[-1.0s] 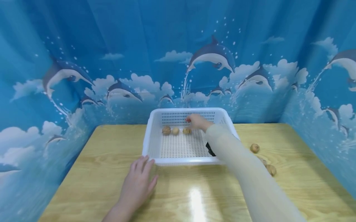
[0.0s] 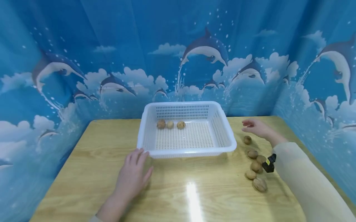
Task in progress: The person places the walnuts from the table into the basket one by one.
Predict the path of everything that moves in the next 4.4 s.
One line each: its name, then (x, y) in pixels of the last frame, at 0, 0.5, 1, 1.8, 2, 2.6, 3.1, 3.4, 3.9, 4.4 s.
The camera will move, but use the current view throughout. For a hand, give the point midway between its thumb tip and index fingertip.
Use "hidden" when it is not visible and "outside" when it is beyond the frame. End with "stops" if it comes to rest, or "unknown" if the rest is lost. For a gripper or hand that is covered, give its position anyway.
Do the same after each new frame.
golden walnut: (247, 140) (248, 140) (248, 140) (248, 134) (249, 131) (239, 120) (227, 116) (218, 109) (203, 100) (195, 99)
right hand: (240, 125) (247, 138) (248, 140) (248, 131) (249, 128) (240, 119) (225, 114) (216, 108) (202, 100) (193, 100)

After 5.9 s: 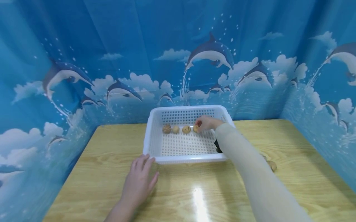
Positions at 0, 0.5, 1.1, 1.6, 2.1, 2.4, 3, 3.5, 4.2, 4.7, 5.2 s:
tan walnut: (261, 160) (261, 160) (261, 160) (261, 160) (261, 160) (263, 160) (260, 158) (255, 129) (218, 105) (209, 105) (207, 115)
right hand: (195, 129) (196, 120) (221, 111) (250, 134) (257, 154) (258, 157) (256, 156) (253, 127) (216, 103) (207, 103) (205, 114)

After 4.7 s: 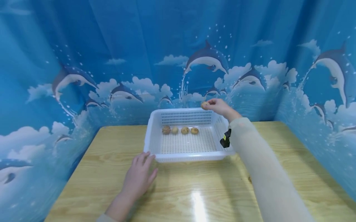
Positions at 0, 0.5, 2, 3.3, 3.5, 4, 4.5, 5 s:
tan walnut: (205, 105) (204, 116) (204, 129) stops
tan walnut: (264, 164) (264, 164) (264, 164) (264, 164) (265, 164) (261, 145) (234, 127) (217, 118)
right hand: (204, 104) (203, 116) (223, 112) (264, 162) (265, 163) (262, 144) (235, 126) (217, 118)

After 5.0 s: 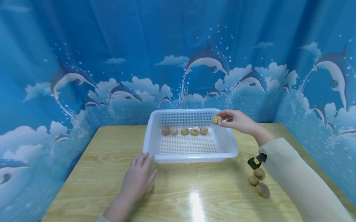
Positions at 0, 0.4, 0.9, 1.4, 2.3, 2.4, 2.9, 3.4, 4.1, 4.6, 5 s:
tan walnut: (217, 120) (206, 115) (190, 115) (177, 121) (167, 139) stops
right hand: (217, 119) (205, 114) (190, 114) (176, 122) (166, 138) (165, 138) (177, 122) (197, 125) (243, 146) (255, 162) (259, 169)

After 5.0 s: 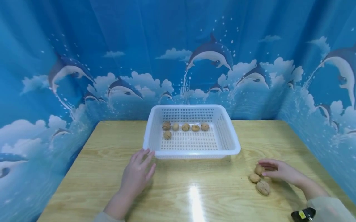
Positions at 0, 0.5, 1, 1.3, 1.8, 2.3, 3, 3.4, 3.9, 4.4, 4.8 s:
round brown walnut: (260, 170) (261, 168) (262, 161) (260, 153) (254, 149) (248, 144) (231, 138) (222, 131) (209, 124) (196, 114) (186, 118)
right hand: (260, 167) (259, 168) (262, 159) (260, 153) (254, 148) (247, 143) (230, 136) (221, 130) (208, 123) (194, 114) (184, 117)

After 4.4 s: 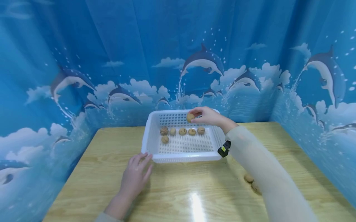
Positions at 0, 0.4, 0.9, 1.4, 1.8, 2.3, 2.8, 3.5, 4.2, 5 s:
round brown walnut: (191, 117) (182, 121) (177, 129) (176, 137) stops
right hand: (189, 117) (180, 121) (176, 129) (174, 138) (174, 136) (180, 122) (204, 130) (243, 149) (247, 167) (245, 175)

